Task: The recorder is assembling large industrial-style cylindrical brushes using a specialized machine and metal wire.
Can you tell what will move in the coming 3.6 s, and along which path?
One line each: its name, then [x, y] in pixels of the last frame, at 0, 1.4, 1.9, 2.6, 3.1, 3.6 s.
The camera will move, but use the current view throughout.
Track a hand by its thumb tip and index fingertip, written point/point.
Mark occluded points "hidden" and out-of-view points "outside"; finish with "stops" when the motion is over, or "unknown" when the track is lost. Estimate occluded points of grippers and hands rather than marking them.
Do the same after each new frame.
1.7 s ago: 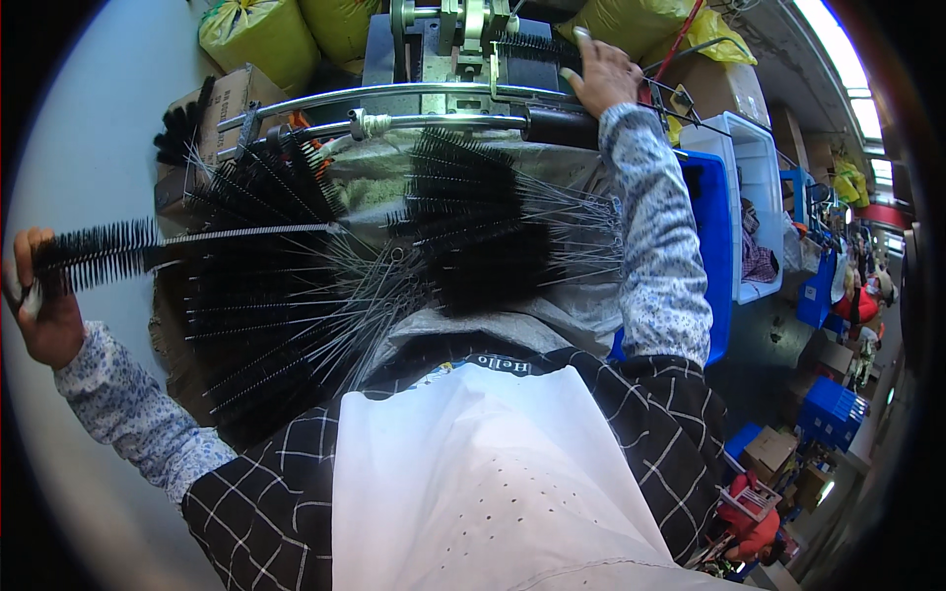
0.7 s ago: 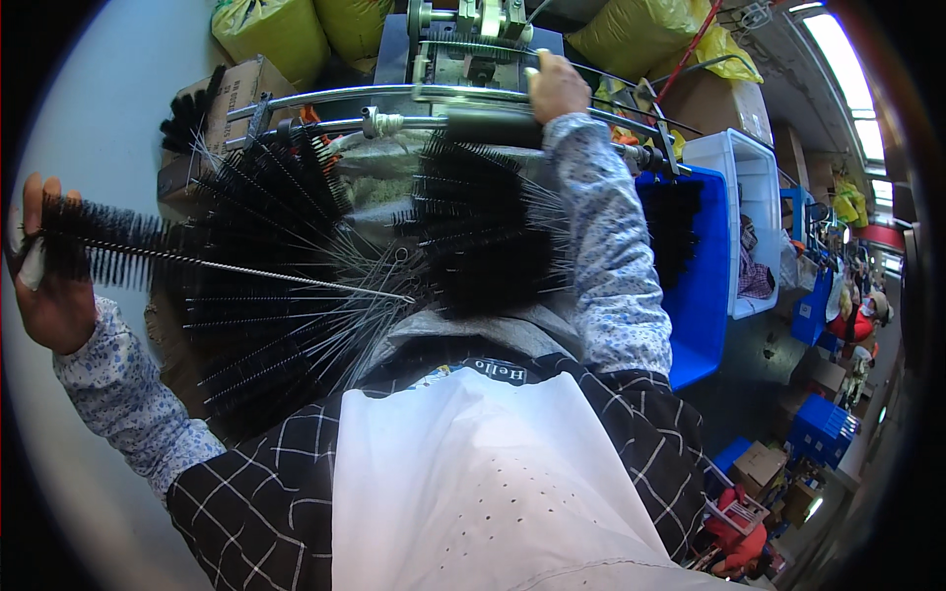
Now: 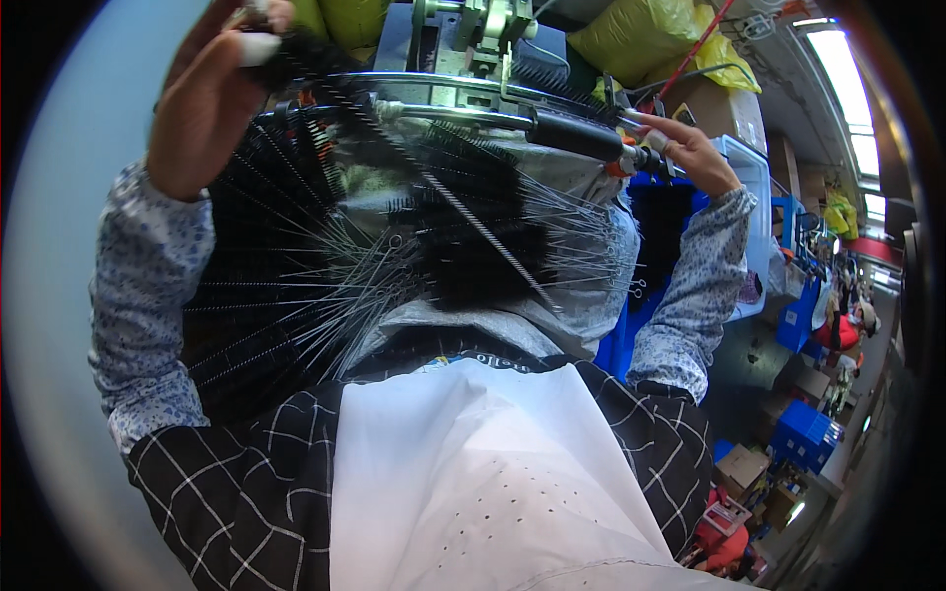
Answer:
black wire-stem brush: [377, 130] [592, 65] [493, 36] [597, 69] hidden hidden
black wire-stem brush: hidden [245, 195] [196, 158] [204, 98] [457, 93] [586, 82]
sliding metal carriage with black grip: [576, 136] [572, 131] [469, 112] [585, 137] [576, 133] [576, 133]
left hand: [227, 38]/[280, 2] [149, 150]/[161, 124] unknown
right hand: [654, 138]/[638, 123] [599, 88]/[617, 66] [522, 57]/[528, 51] [619, 82]/[623, 74] [652, 143]/[634, 125] [581, 83]/[582, 65]

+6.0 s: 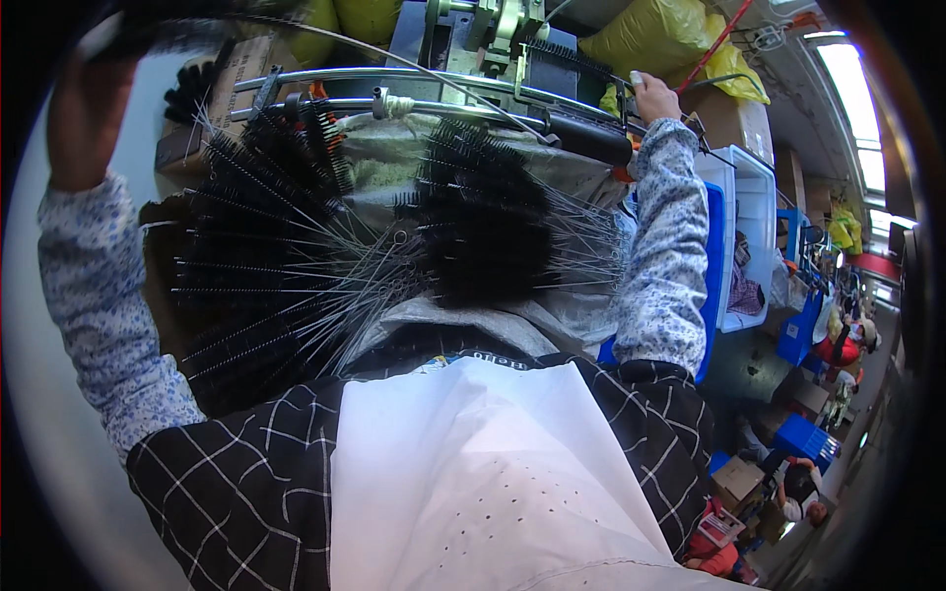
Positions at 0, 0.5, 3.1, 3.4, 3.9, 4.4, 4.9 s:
black wire-stem brush: hidden [518, 102] [609, 70] [608, 84] hidden hidden hidden
black wire-stem brush: hidden hidden [232, 55] [485, 157] [592, 133] [581, 80] [585, 68]
right hand: [630, 82]/[638, 75] [540, 137]/[516, 107] [636, 85]/[638, 75] [633, 98]/[629, 92] [591, 155]/[594, 122] [583, 88]/[584, 73] [590, 75]/[578, 54]

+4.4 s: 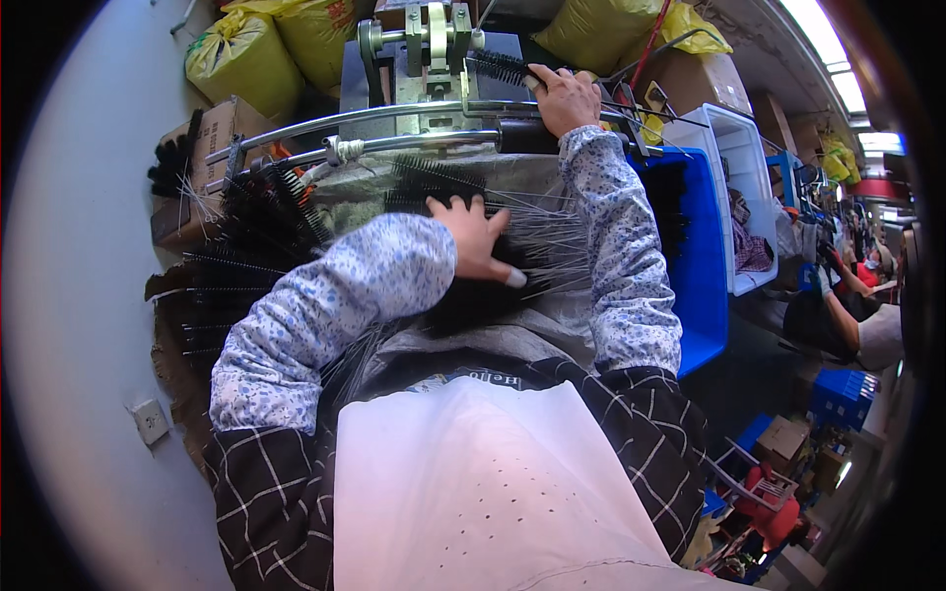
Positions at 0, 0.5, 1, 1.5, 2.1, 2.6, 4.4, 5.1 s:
black wire-stem brush: [532, 75] [536, 62] [546, 63] [427, 57] [543, 60] [544, 105] hidden hidden
black wire-stem brush: hidden hidden hidden [298, 208] [255, 215] [282, 122] [499, 58] [516, 57]
black wire-stem brush: hidden hidden hidden hidden hidden hidden [165, 165] [195, 138]
sliding metal carriage with black grip: [538, 137] [538, 137] [541, 136] [406, 138] [552, 135] [552, 138] [492, 137] [511, 134]
left hand: [516, 283]/[500, 212] [438, 242]/[453, 185] [276, 194]/[272, 168] [283, 182]/[281, 155] [187, 144]/[186, 125] [106, 99]/[134, 55] unknown
right hand: [536, 83]/[534, 67] [542, 68]/[526, 50] [562, 80]/[572, 61] [454, 71]/[457, 62] [575, 70]/[578, 59] [603, 115]/[586, 101] [526, 74]/[533, 57] [542, 78]/[547, 58]

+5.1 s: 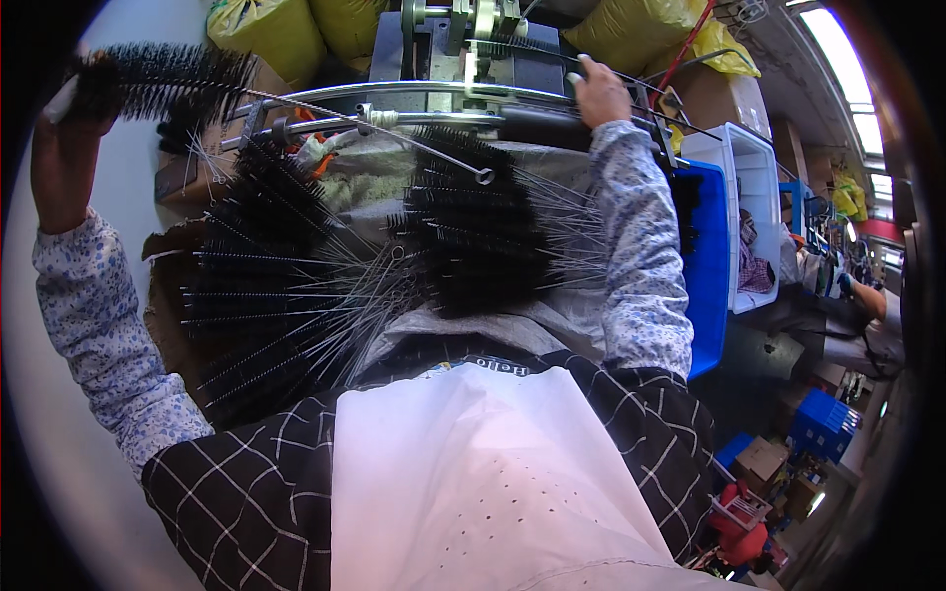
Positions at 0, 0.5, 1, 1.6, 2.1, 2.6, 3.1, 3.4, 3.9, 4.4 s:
black wire-stem brush: [554, 53] [611, 72] hidden hidden hidden hidden hidden hidden hidden hidden
black wire-stem brush: [229, 89] [431, 82] [572, 72] [570, 71] [568, 70] [577, 61] [541, 53] [469, 40] [561, 57] [618, 71]
black wire-stem brush: hidden hidden hidden hidden hidden hidden [276, 265] [276, 265] [274, 254] [157, 185]
sliding metal carriage with black grip: [544, 127] [574, 134] [574, 134] [574, 134] [574, 134] [574, 131] [533, 127] [450, 118] [557, 130] [579, 134]
right hand: [577, 77]/[585, 59] [659, 94]/[653, 87] [555, 79]/[558, 58] [563, 74]/[563, 60] [560, 75]/[558, 59] [573, 68]/[566, 38] [567, 75]/[575, 59] [495, 60]/[506, 50] [587, 79]/[597, 62] [668, 102]/[660, 96]

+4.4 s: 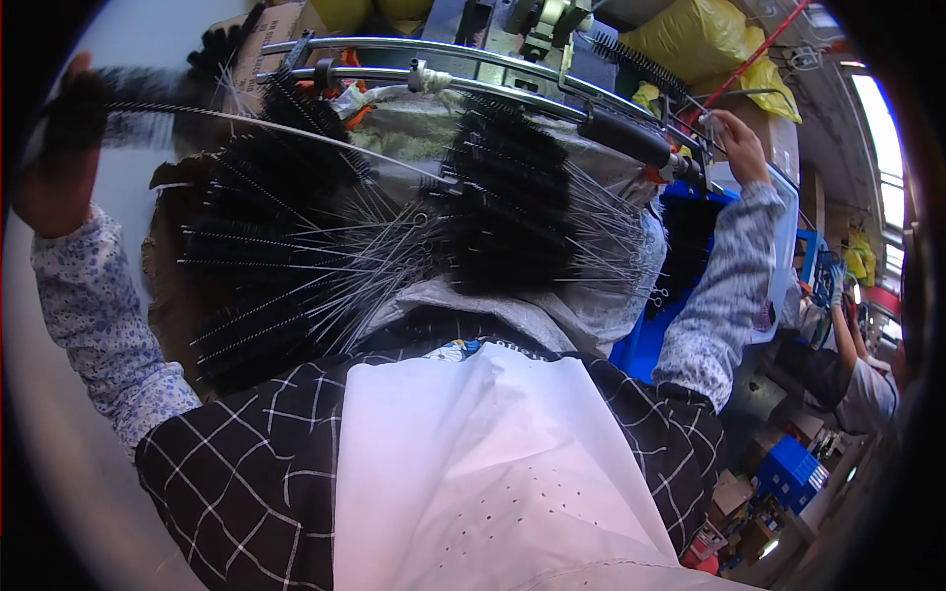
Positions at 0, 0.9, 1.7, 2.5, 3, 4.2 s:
black wire-stem brush: [177, 108] [622, 76] [629, 66] [547, 29] [644, 69] hidden
black wire-stem brush: hidden [287, 257] [172, 180] [205, 140] [220, 84] [633, 81]
sliding metal carriage with black grip: [624, 137] [624, 137] [614, 132] [517, 100] [624, 134] [621, 133]
right hand: [709, 121]/[701, 114] [626, 81]/[628, 65] [644, 88]/[662, 69] [567, 54]/[578, 45] [680, 79]/[685, 75] [630, 85]/[634, 64]

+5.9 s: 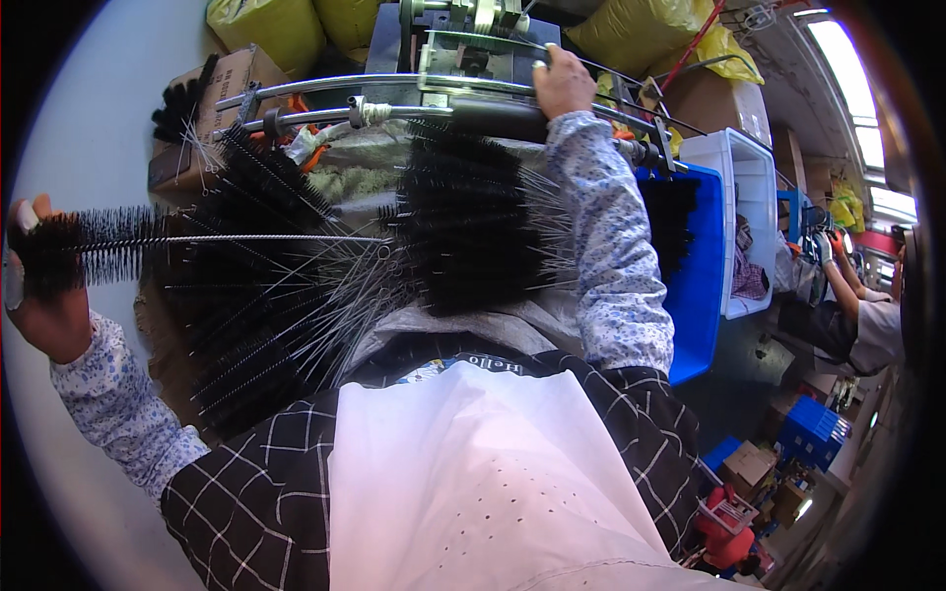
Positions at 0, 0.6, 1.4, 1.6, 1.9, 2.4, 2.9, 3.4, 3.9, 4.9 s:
black wire-stem brush: [514, 43] [540, 48] hidden hidden hidden hidden hidden hidden hidden hidden
black wire-stem brush: [152, 241] [154, 226] [530, 143] [558, 107] [569, 69] [585, 58] [574, 62] [552, 56] [488, 41] [576, 60]
sliding metal carriage with black grip: [498, 120] [526, 126] [553, 129] [561, 131] [572, 133] [572, 133] [539, 126] [515, 123] [444, 116] [567, 130]
right hand: [536, 65]/[548, 50] [562, 73]/[572, 55] [609, 176]/[577, 139] [559, 119]/[550, 90] [566, 76]/[565, 55] [568, 61]/[550, 41] [588, 84]/[601, 67] [565, 77]/[571, 65] [504, 64]/[506, 50] [596, 82]/[604, 64]

